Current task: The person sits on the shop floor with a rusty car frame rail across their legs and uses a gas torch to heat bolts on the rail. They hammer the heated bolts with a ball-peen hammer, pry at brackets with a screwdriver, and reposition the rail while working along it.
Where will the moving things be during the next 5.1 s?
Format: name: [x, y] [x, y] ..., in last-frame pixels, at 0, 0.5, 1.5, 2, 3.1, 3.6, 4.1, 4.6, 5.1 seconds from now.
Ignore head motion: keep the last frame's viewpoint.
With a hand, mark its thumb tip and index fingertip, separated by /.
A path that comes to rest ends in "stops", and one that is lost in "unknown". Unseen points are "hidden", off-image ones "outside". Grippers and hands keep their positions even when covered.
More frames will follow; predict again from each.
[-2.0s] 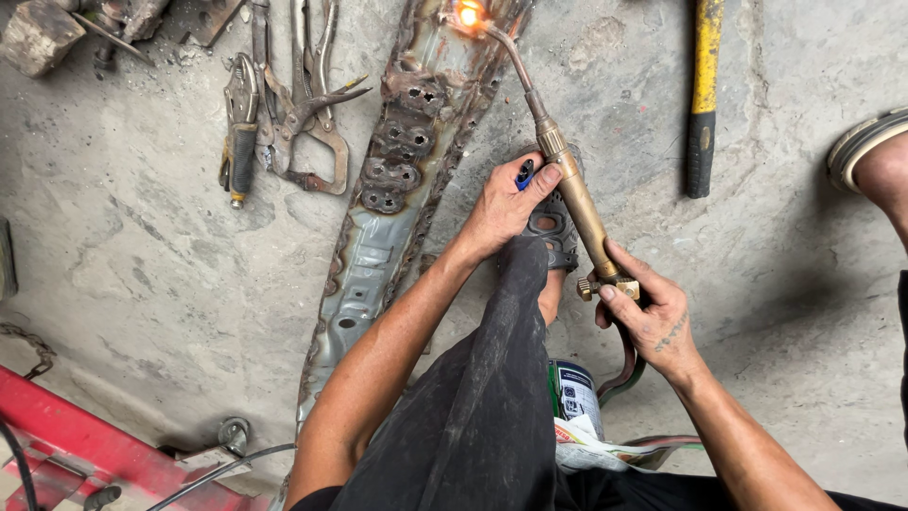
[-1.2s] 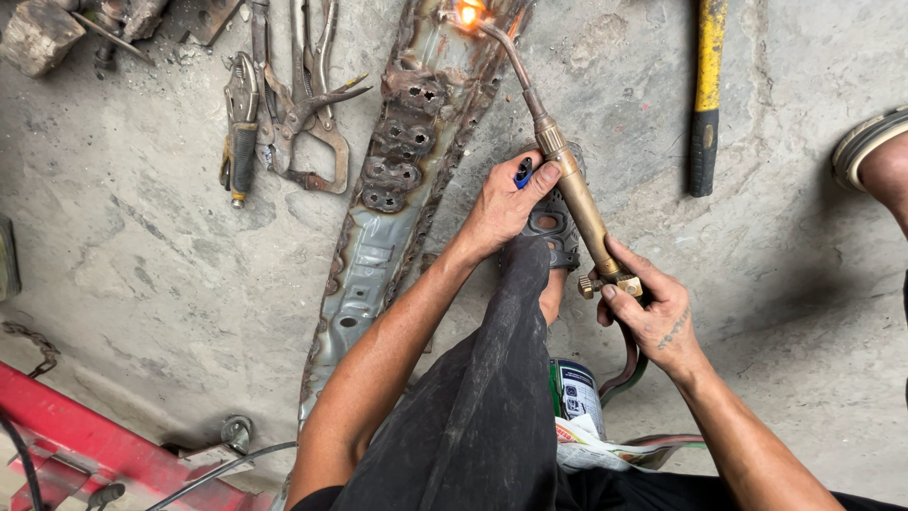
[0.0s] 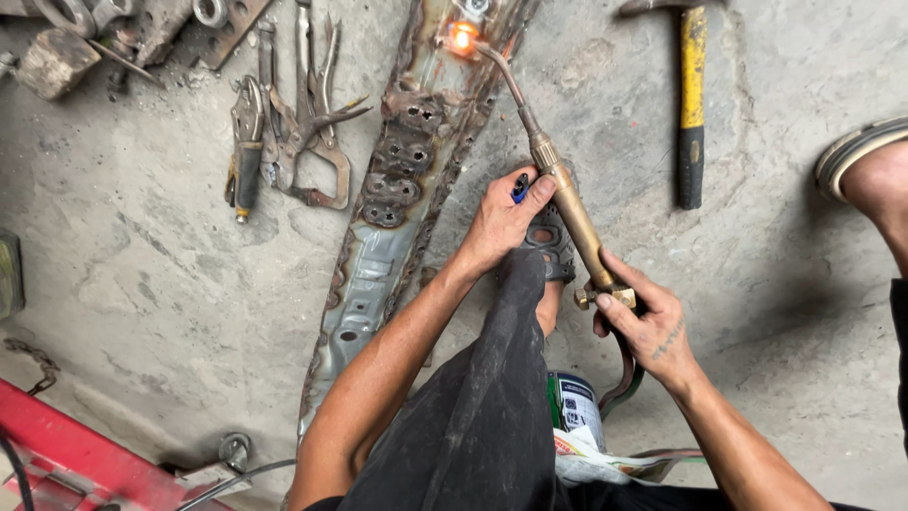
brass gas torch: [560, 187] [569, 168] [564, 168] stops
left hand: [552, 180]/[554, 192] [558, 167]/[568, 175] [552, 164]/[561, 174] stops
right hand: [602, 301]/[604, 256] [592, 296]/[603, 245] stops

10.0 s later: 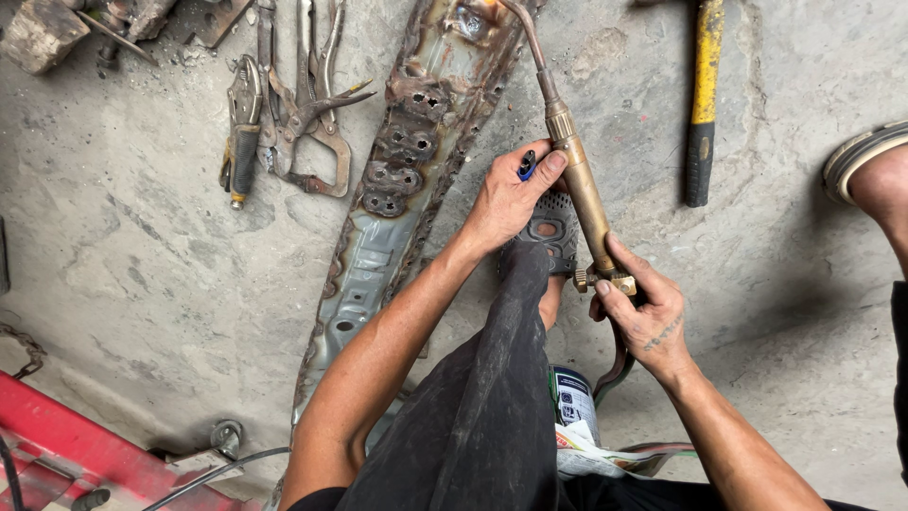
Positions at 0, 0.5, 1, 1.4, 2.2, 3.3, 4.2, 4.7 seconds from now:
brass gas torch: [575, 159] [574, 158] [620, 183] [706, 176] [748, 222] [794, 131] stops
blue lighter: [526, 166] [526, 167] [569, 190] [604, 224] [602, 216] stops
yellow-handled hammer: [704, 98] [704, 98] [704, 98] [704, 98] [704, 98] [598, 95] [601, 70] [596, 71]
rusty car frame rail: [409, 155] [409, 155] [409, 155] [409, 155] [409, 155] [414, 170] [422, 180] [422, 181]
left hand: [561, 156]/[571, 165] [561, 155]/[572, 166] [612, 185]/[620, 176] [629, 238]/[633, 202] [266, 287]/[270, 285] [335, 386]/[335, 381] [344, 400]/[345, 392] [344, 402]/[349, 393]
right hand: [600, 286]/[610, 240] [601, 287]/[610, 241] [616, 308]/[642, 252] [667, 318]/[692, 267] [769, 249]/[746, 238] [602, 160]/[618, 102] [609, 129]/[617, 62] [606, 132]/[618, 68]

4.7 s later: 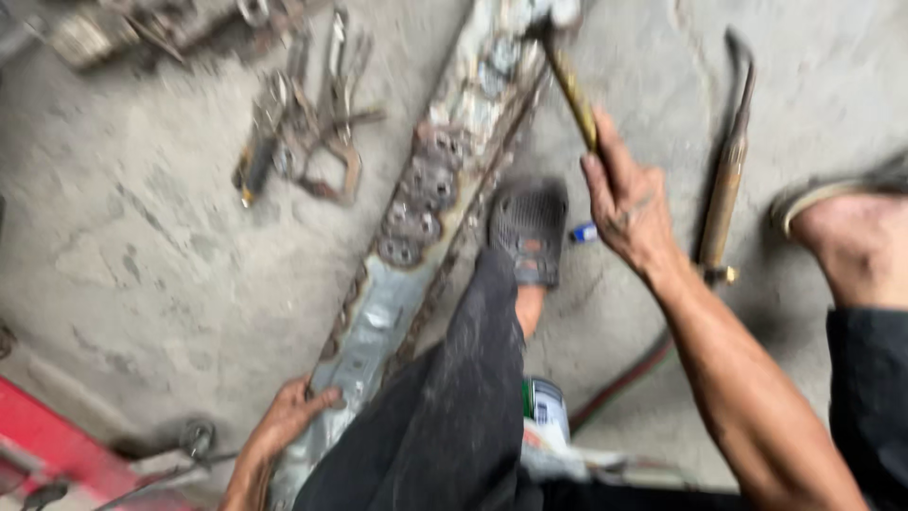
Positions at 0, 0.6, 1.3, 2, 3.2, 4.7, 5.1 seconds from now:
yellow-handled hammer: [582, 116] [600, 118] [567, 121] [575, 118] [572, 152] [567, 134] [568, 129]
left hand: [336, 394]/[340, 388] [339, 395]/[342, 382] [338, 401]/[334, 371] [339, 399]/[341, 388] [345, 402]/[348, 391] [346, 396]/[341, 383] [349, 391]/[341, 364]
right hand: [587, 165]/[599, 115] [598, 165]/[621, 112] [575, 167]/[587, 115] [585, 162]/[594, 111] [569, 186]/[579, 166] [571, 185]/[581, 136] [565, 184]/[575, 135]

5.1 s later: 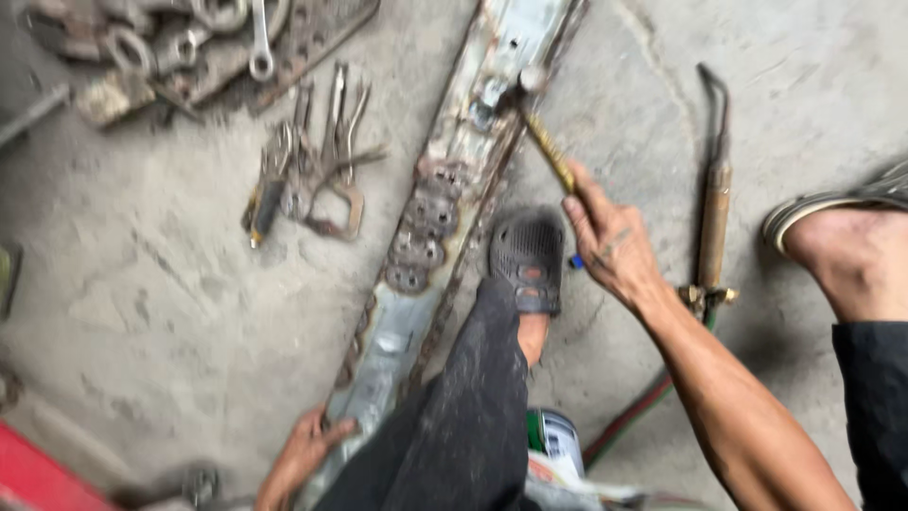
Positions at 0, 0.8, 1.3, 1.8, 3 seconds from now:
yellow-handled hammer: [556, 159] [628, 187] [639, 280] [692, 364] [895, 450]
rusty car frame rail: [433, 227] [431, 224] [444, 208] [535, 210] [565, 295]
left hand: [355, 425]/[347, 397] [350, 428]/[350, 413] [322, 440]/[300, 449] [311, 466]/[295, 464] [356, 510]/[347, 486]
right hand: [556, 210]/[562, 165] [621, 228]/[635, 192] [638, 319]/[648, 287] [683, 409]/[700, 364] outside

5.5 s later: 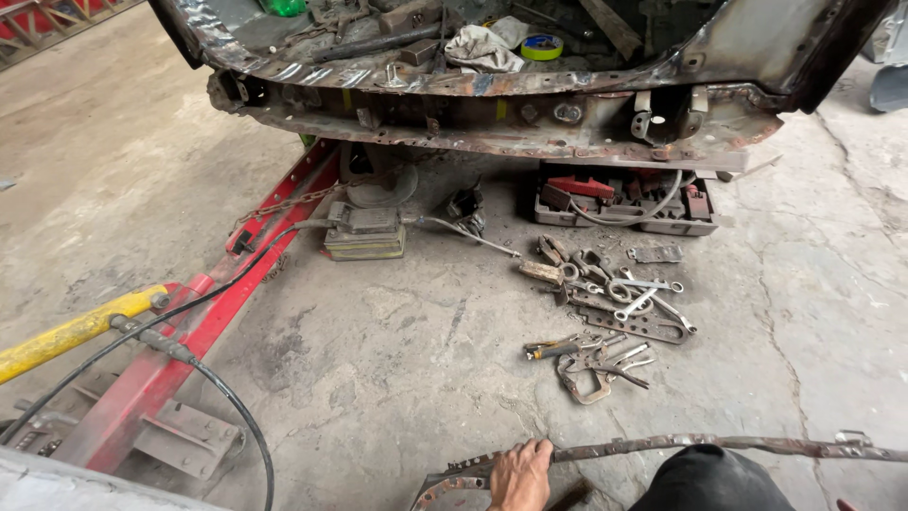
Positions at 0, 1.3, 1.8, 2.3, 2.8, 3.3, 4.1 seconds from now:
rusty car frame rail: [674, 444] [700, 434] [721, 439] [768, 434] [760, 436] [780, 437] [758, 468]
long black-handled screwdriver: hidden hidden hidden hidden [602, 393] [582, 388] outside
left hand: [533, 463]/[540, 453] [485, 88]/[482, 79] [490, 80]/[482, 69] [463, 109]/[459, 115] [553, 465]/[546, 444] [545, 495]/[549, 445] outside/[540, 495]

